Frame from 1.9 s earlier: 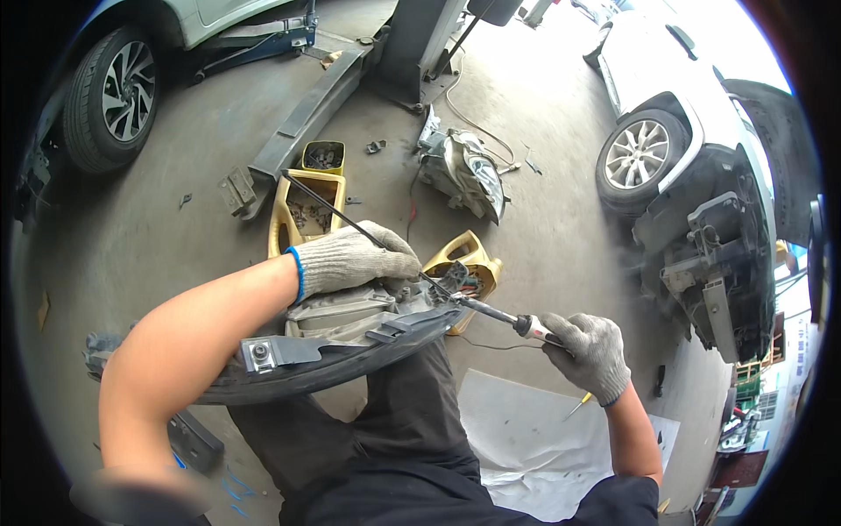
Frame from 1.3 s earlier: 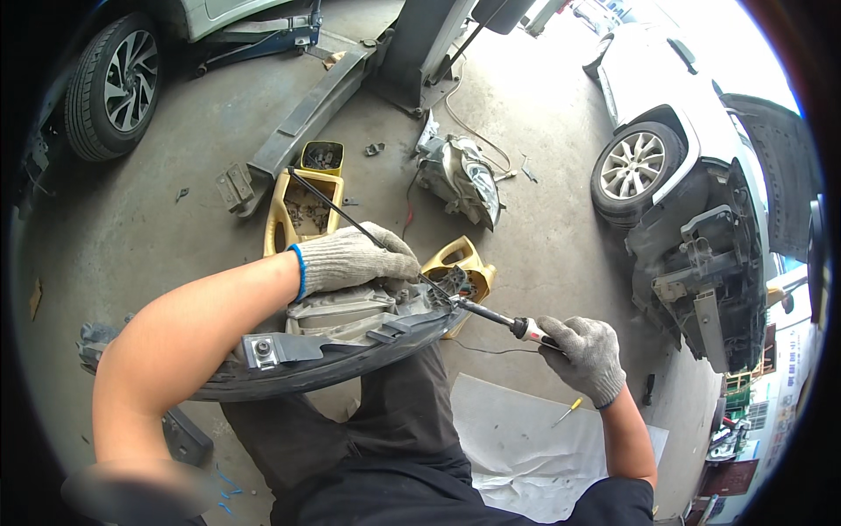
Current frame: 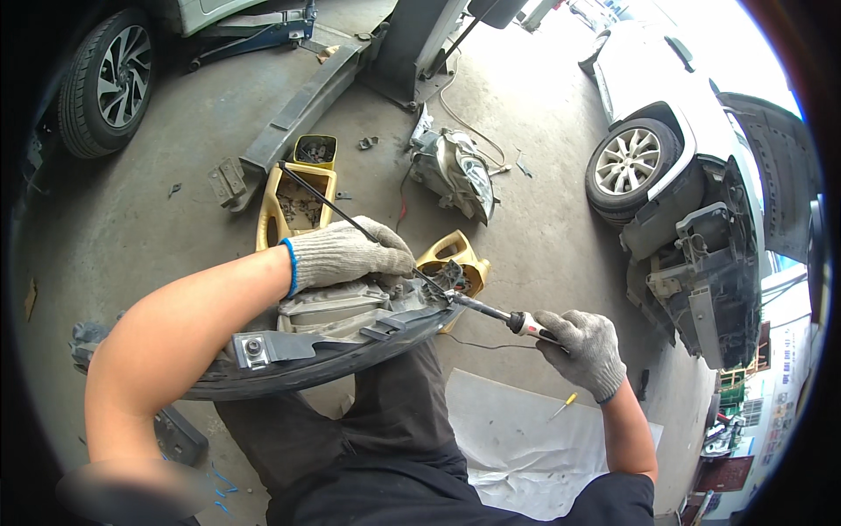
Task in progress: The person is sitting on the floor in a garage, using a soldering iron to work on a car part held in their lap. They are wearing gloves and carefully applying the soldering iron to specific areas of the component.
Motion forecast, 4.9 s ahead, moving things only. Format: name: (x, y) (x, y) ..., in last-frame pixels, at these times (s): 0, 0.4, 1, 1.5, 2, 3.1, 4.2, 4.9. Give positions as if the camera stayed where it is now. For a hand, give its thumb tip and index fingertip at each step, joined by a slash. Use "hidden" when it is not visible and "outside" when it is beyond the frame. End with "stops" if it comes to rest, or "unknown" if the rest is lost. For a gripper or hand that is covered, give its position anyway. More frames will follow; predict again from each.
soldering iron: (523, 323) (523, 322) (523, 322) (526, 322) (525, 322) (526, 323) (534, 325) (556, 278)
left hand: (412, 265)/(409, 269) (410, 265)/(407, 270) (411, 266)/(408, 270) (414, 266)/(411, 270) (411, 268)/(408, 273) (410, 268)/(407, 272) (410, 268)/(406, 272) (397, 255)/(399, 261)
right hand: (543, 348)/(540, 318) (543, 344)/(540, 316) (544, 344)/(541, 315) (548, 345)/(544, 316) (547, 347)/(544, 315) (549, 347)/(548, 317) (559, 349)/(553, 320) (536, 337)/(563, 273)

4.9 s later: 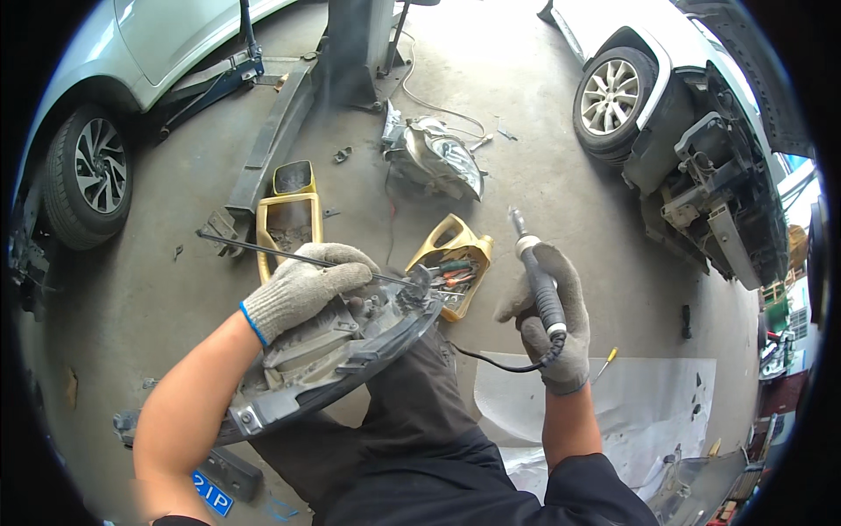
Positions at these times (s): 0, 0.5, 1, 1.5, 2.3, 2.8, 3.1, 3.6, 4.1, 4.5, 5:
soldering iron: (531, 254) (523, 275) (565, 370) (497, 410) (494, 417) (493, 416) (510, 423) (511, 417) (512, 406) (512, 400) (512, 398)
black plastic welding strip (zip tie): (309, 259) (334, 374) (328, 368) (334, 365) (330, 325) (332, 330) (334, 331) (329, 353) (356, 407) (355, 403) (365, 422)
dusty gray headlight housing: (302, 362) (327, 411) (351, 402) (334, 409) (328, 419) stops
left hand: (366, 272)/(373, 277) (392, 335)/(400, 325) (382, 348)/(389, 333) (393, 343)/(393, 335) (390, 327)/(387, 326) (392, 335)/(392, 330) (395, 335)/(393, 332) (395, 342)/(396, 336) (396, 358)/(405, 347) (403, 362)/(403, 353) (402, 369)/(400, 365)
right hand: (520, 324)/(541, 245) (522, 313)/(544, 280) (594, 429)/(592, 365) (513, 448)/(496, 414) (502, 463)/(485, 439) (504, 464)/(484, 438) (523, 471)/(500, 446) (526, 460)/(504, 430) (535, 442)/(536, 395) (539, 432)/(539, 391) (555, 436)/(547, 382)

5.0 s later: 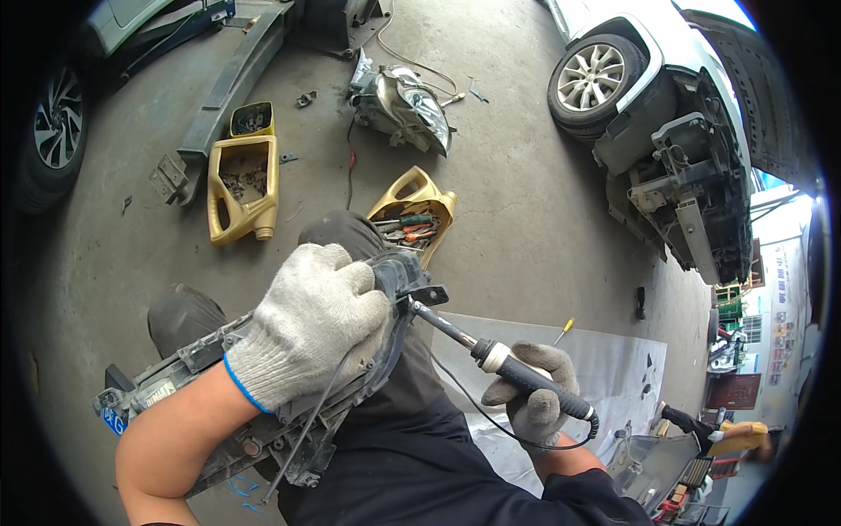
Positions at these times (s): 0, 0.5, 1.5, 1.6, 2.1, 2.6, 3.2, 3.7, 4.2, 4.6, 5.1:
soldering iron: (491, 356) (490, 364) (477, 378) (472, 376) (475, 371) (487, 379) (470, 376) (465, 379) stops
black plastic welding strip (zip tie): (328, 387) (338, 393) (302, 343) (296, 344) (287, 313) (290, 301) (307, 265) (306, 262) (304, 262) (298, 256) (292, 243)
left hand: (369, 322)/(368, 316) (371, 333)/(366, 323) (366, 314)/(360, 303) (368, 312)/(362, 301) (352, 298)/(349, 294) (352, 295)/(353, 293) (348, 274)/(346, 268) (347, 267)/(343, 263) (349, 267)/(341, 264) (354, 267)/(345, 268) (356, 271)/(349, 276)
right hand: (543, 399)/(525, 340) (519, 411)/(521, 359) (496, 425)/(479, 395) (488, 425)/(472, 393) (489, 411)/(474, 384) (502, 419)/(486, 393) (481, 422)/(472, 398) (470, 422)/(464, 405) (469, 421)/(453, 409) stops

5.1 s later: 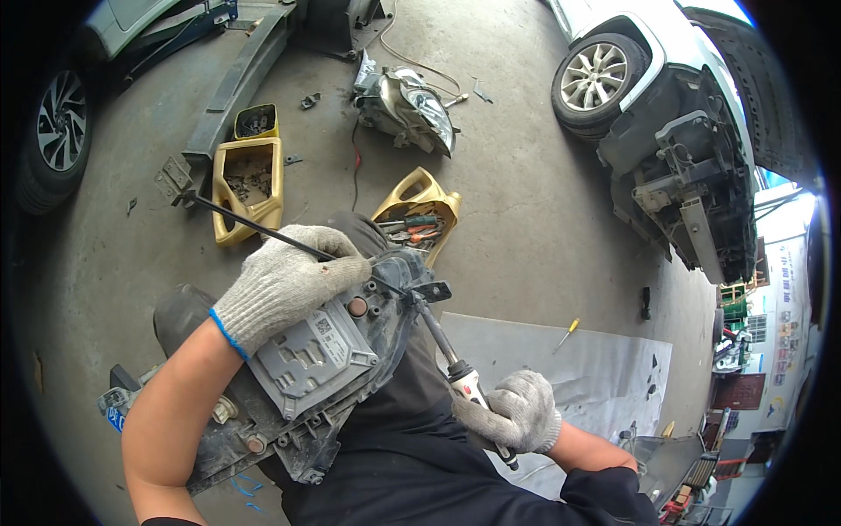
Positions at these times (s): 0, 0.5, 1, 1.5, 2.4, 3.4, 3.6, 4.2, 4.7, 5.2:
soldering iron: (464, 379) (462, 384) (462, 380) (469, 377) (472, 377) (460, 378) (456, 377) (452, 382) (472, 389) (489, 363)
black plastic welding strip (zip tie): (296, 243) (299, 246) (304, 243) (320, 246) (321, 244) (305, 239) (302, 237) (300, 272) stops
left hand: (359, 271)/(352, 276) (358, 273)/(353, 273) (358, 271)/(355, 270) (363, 272)/(367, 266) (364, 269)/(364, 264) (358, 263)/(328, 270) (325, 259)/(299, 277) (333, 284)/(333, 265) (338, 282)/(337, 271) (352, 296)/(341, 273)
right hand: (473, 423)/(451, 409) (470, 424)/(451, 414) (472, 421)/(448, 410) (479, 419)/(451, 409) (481, 424)/(453, 407) (470, 432)/(444, 409) (464, 426)/(440, 406) (464, 428)/(437, 410) (480, 431)/(466, 415) (499, 404)/(502, 369)

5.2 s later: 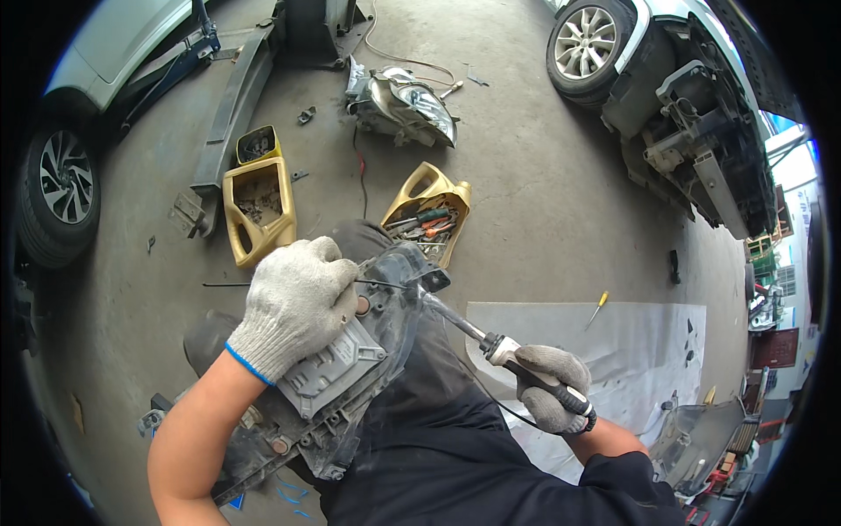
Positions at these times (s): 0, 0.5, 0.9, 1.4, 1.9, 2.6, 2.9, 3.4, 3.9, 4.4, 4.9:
left hand: (359, 299)/(346, 279) (361, 298)/(350, 280) (364, 293)/(352, 280) (366, 293)/(353, 281) (369, 296)/(358, 283) (372, 294)/(362, 280) (371, 294)/(364, 279) (367, 294)/(361, 283) (370, 298)/(363, 283) stops
right hand: (515, 391)/(514, 355) (514, 394)/(518, 354) (536, 394)/(537, 337) (534, 403)/(540, 346) (532, 398)/(539, 338) (524, 405)/(534, 345) (517, 407)/(530, 349) (529, 405)/(538, 354) (524, 405)/(535, 343) (520, 404)/(534, 344) (524, 398)/(533, 350)

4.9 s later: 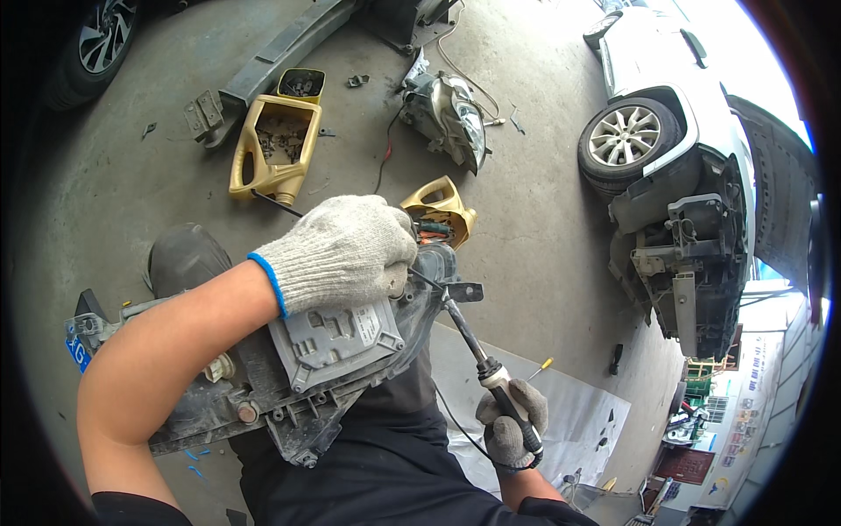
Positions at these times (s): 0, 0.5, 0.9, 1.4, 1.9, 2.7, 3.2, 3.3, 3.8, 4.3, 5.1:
soldering iron: (493, 375) (493, 375) (494, 373) (498, 371) (497, 372) (497, 375) (496, 375) (496, 374) (510, 386) (496, 377) (474, 376)
left hand: (394, 288)/(392, 269) (393, 287)/(392, 269) (393, 283)/(390, 269) (392, 280)/(393, 269) (392, 281)/(393, 268) (393, 284)/(396, 268) (393, 283)/(394, 269) (393, 283)/(394, 268) (393, 280)/(389, 270) (393, 284)/(393, 269) (378, 266)/(390, 259)
right hand: (494, 424)/(515, 384) (495, 428)/(515, 381) (497, 428)/(519, 378) (504, 426)/(522, 373) (504, 426)/(523, 375) (502, 427)/(522, 377) (499, 427)/(520, 377) (498, 427)/(519, 378) (518, 442)/(530, 390) (509, 430)/(518, 379) (473, 424)/(496, 383)

